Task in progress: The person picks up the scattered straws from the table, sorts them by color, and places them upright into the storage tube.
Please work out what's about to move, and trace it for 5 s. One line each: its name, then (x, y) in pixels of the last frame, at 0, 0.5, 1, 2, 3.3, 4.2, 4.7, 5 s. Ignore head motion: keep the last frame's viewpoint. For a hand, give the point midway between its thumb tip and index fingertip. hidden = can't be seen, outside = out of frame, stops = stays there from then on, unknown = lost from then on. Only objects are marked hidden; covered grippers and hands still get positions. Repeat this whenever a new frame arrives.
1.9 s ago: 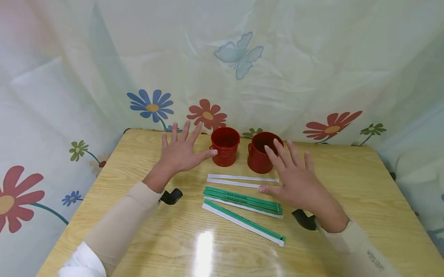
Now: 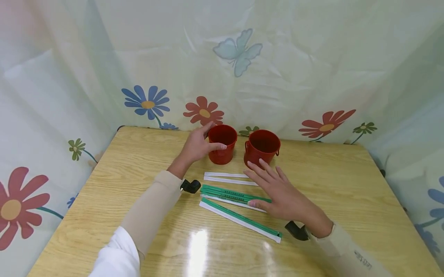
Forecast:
white wrapped straw: (238, 182) (238, 182) (238, 182) (238, 182) (238, 183) (248, 162) (247, 139) (241, 128)
right hand: (256, 188) (267, 180) (276, 177) (276, 181) (273, 189) (269, 181) (258, 167) (252, 158)

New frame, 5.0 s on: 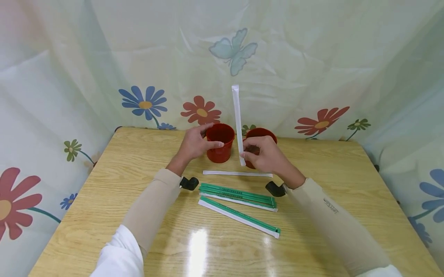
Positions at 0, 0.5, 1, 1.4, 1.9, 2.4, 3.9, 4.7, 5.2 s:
white wrapped straw: (239, 125) (230, 101) (220, 104) (219, 126) stops
right hand: (250, 155) (238, 131) (229, 132) (231, 133) (236, 137) (253, 156) (269, 176) (272, 180) (273, 176)

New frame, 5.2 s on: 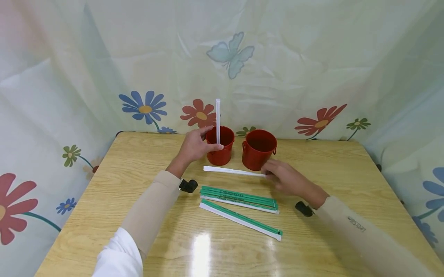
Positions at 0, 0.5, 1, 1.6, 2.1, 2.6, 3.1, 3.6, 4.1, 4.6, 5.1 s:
white wrapped straw: (238, 172) (228, 163) (224, 123) (233, 92) (226, 97) (224, 99) (220, 128) stops
right hand: (274, 177) (266, 169) (254, 146) (240, 125) (233, 127) (231, 128) (231, 130) (234, 149) (254, 207) (263, 224) (261, 218)

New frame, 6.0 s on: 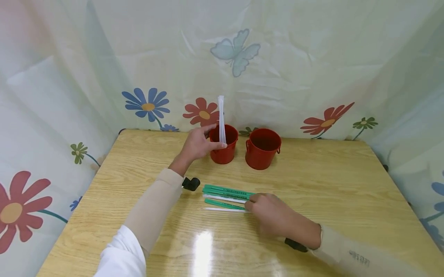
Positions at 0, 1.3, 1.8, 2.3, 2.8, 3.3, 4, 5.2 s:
white wrapped straw: (241, 212) (229, 141) (228, 119) (231, 99) (229, 102) (225, 126) stops
right hand: (265, 214) (252, 151) (247, 134) (240, 118) (237, 120) (239, 127) (250, 160) (268, 205)

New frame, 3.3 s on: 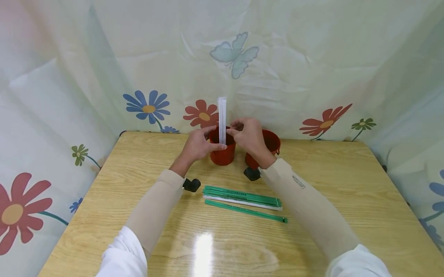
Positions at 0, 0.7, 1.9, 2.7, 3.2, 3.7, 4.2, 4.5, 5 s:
white wrapped straw: (243, 203) (243, 203) (242, 202) (242, 203) (242, 197) (241, 170) (242, 152) (242, 138) (235, 106)
right hand: (238, 128) (250, 160) (268, 205) (271, 209) (272, 206) (265, 191) (258, 174) (255, 161) (243, 132)

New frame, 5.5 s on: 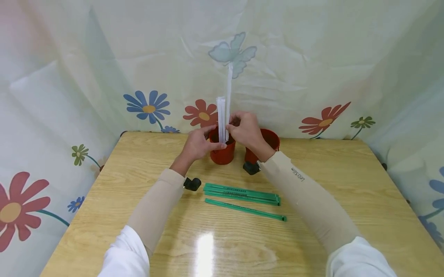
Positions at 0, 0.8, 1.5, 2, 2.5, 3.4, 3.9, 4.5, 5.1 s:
white wrapped straw: (229, 102) (222, 127) hidden hidden hidden hidden hidden hidden hidden
green wrapped straw: (242, 195) (242, 195) (242, 195) (244, 194) (248, 191) (260, 192) (283, 169) (288, 116) (276, 97)
left hand: (230, 135) (231, 135) (234, 126) (265, 135) (270, 136) stops
right hand: (236, 126) (249, 155) (269, 194) (270, 201) (277, 204) (300, 196) (306, 180) (292, 143) (280, 125)

